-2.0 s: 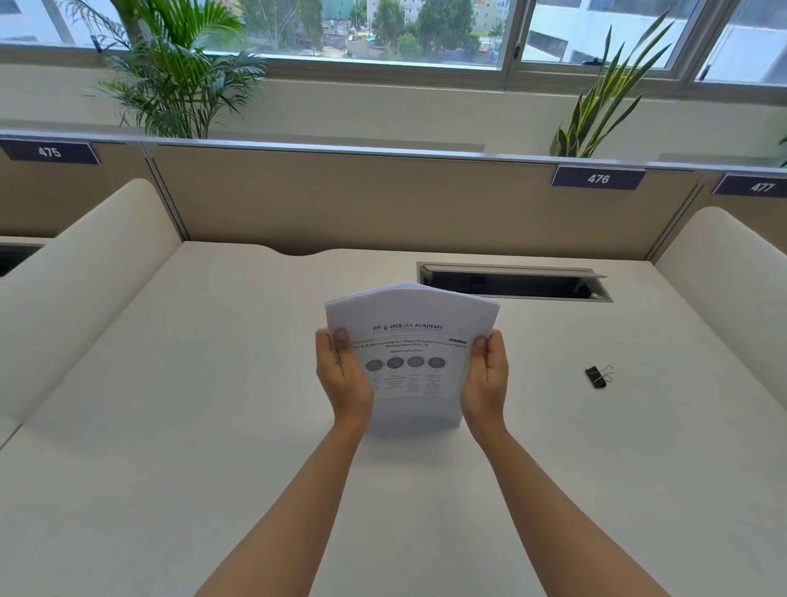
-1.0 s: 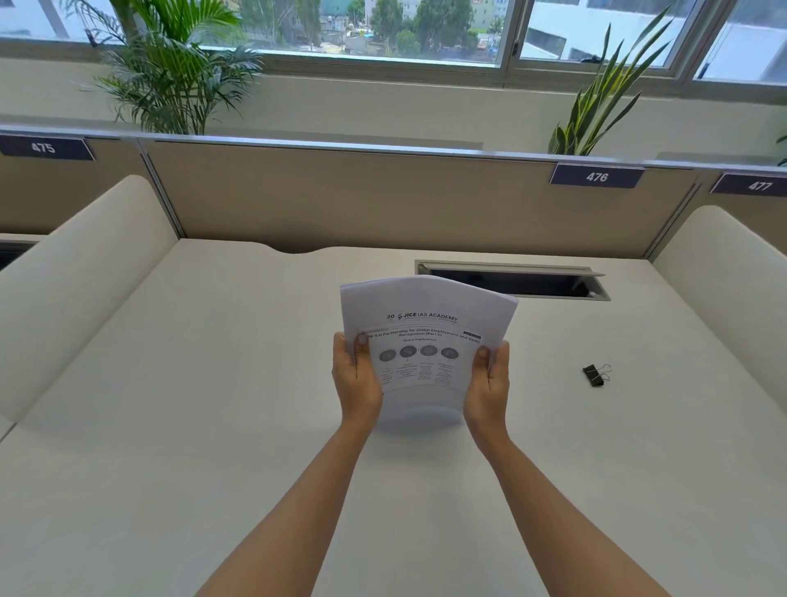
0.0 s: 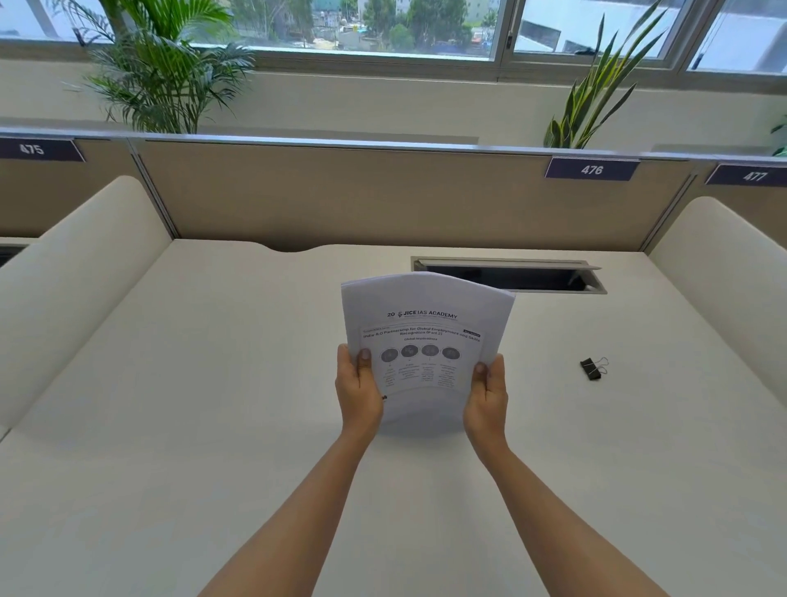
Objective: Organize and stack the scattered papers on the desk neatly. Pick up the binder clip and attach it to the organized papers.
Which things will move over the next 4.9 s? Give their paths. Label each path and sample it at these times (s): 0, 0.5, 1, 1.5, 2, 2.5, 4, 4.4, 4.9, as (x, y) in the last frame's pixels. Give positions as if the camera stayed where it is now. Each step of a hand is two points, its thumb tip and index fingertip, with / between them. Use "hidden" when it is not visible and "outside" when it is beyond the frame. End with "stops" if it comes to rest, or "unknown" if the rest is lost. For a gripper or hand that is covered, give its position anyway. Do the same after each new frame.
stack of printed papers: (422, 359) (419, 368) (422, 400) stops
black binder clip: (592, 369) (592, 369) (592, 369) (592, 369) (592, 369) (587, 363) (476, 373) (454, 388) (455, 391)
left hand: (363, 350)/(368, 363) (362, 341)/(362, 357) (374, 378)/(372, 380) (379, 375)/(366, 356) stops
right hand: (484, 364)/(469, 364) (480, 364)/(477, 360) (472, 394)/(470, 385) (473, 400)/(478, 387) (548, 376)/(561, 362) (593, 364)/(607, 358) (478, 373)/(490, 357) (456, 395)/(464, 373) (451, 404)/(459, 377)

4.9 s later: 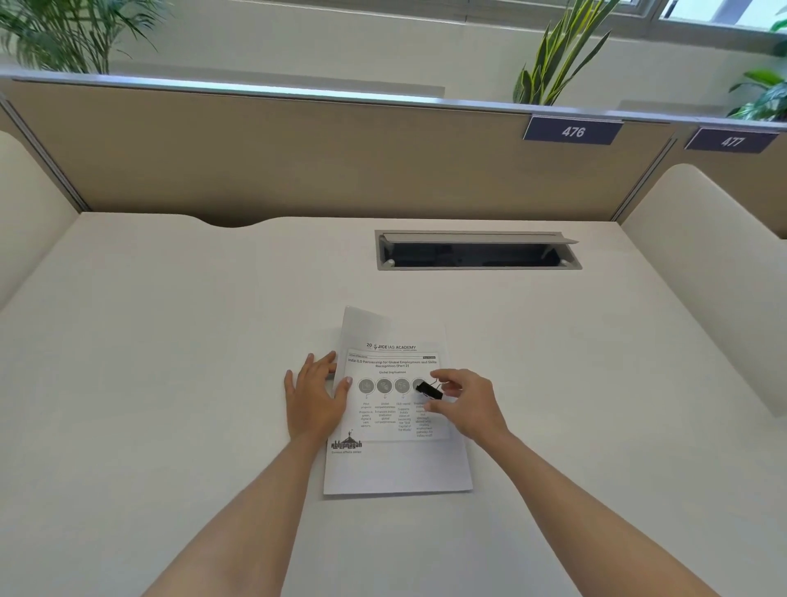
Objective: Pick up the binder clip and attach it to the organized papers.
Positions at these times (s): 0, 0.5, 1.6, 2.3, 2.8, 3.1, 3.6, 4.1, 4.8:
black binder clip: (429, 390) (432, 387) (398, 356) (399, 354) (380, 306) (364, 298) (362, 297) (363, 297) (355, 293)
left hand: (345, 377)/(331, 354) (346, 377)/(331, 353) (346, 371)/(334, 354) (344, 318)/(340, 318) (338, 315)/(336, 314) (339, 313)/(339, 310) (341, 311)/(344, 307) (343, 302)/(347, 294) (334, 297)/(335, 288)
right hand: (426, 408)/(433, 375) (436, 398)/(445, 377) (406, 364)/(413, 359) (405, 363)/(412, 360) (395, 311)/(395, 304) (380, 297)/(380, 292) (374, 291)/(370, 280) (372, 291)/(366, 277) (419, 237)/(424, 214)

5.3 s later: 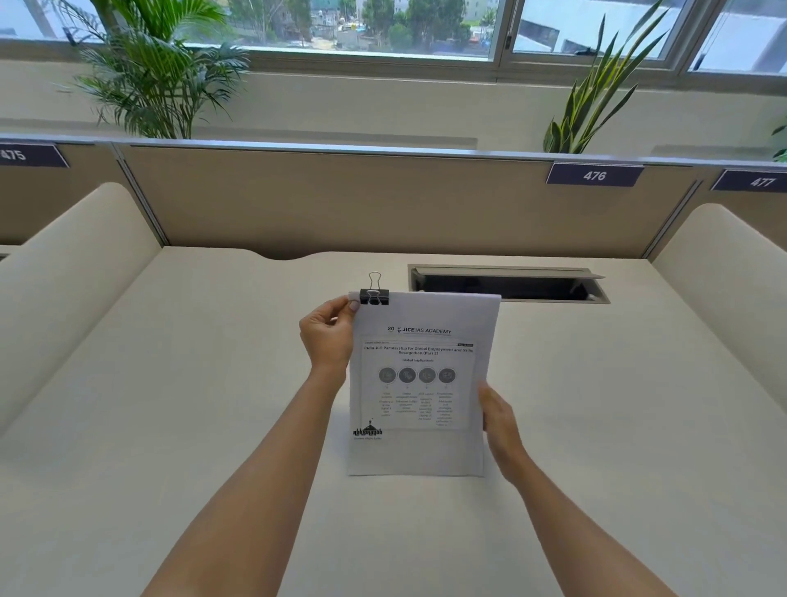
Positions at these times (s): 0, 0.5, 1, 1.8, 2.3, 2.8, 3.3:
stack of printed papers: (418, 388) (394, 378) (378, 406) (369, 388) (350, 330) (354, 300) (356, 288)
black binder clip: (374, 297) (351, 286) (341, 337) (335, 324) (328, 278) (332, 255) (335, 247)
left hand: (355, 302)/(354, 293) (337, 325)/(331, 322) (336, 418)/(329, 397) (342, 463)/(341, 441) (325, 397)/(320, 375) (332, 361)/(326, 338) (336, 346)/(329, 325)
right hand: (479, 382)/(457, 387) (450, 409)/(441, 401) (432, 420)/(430, 410) (412, 462)/(408, 427) (388, 390)/(384, 363) (387, 350)/(386, 327) (388, 337)/(387, 314)

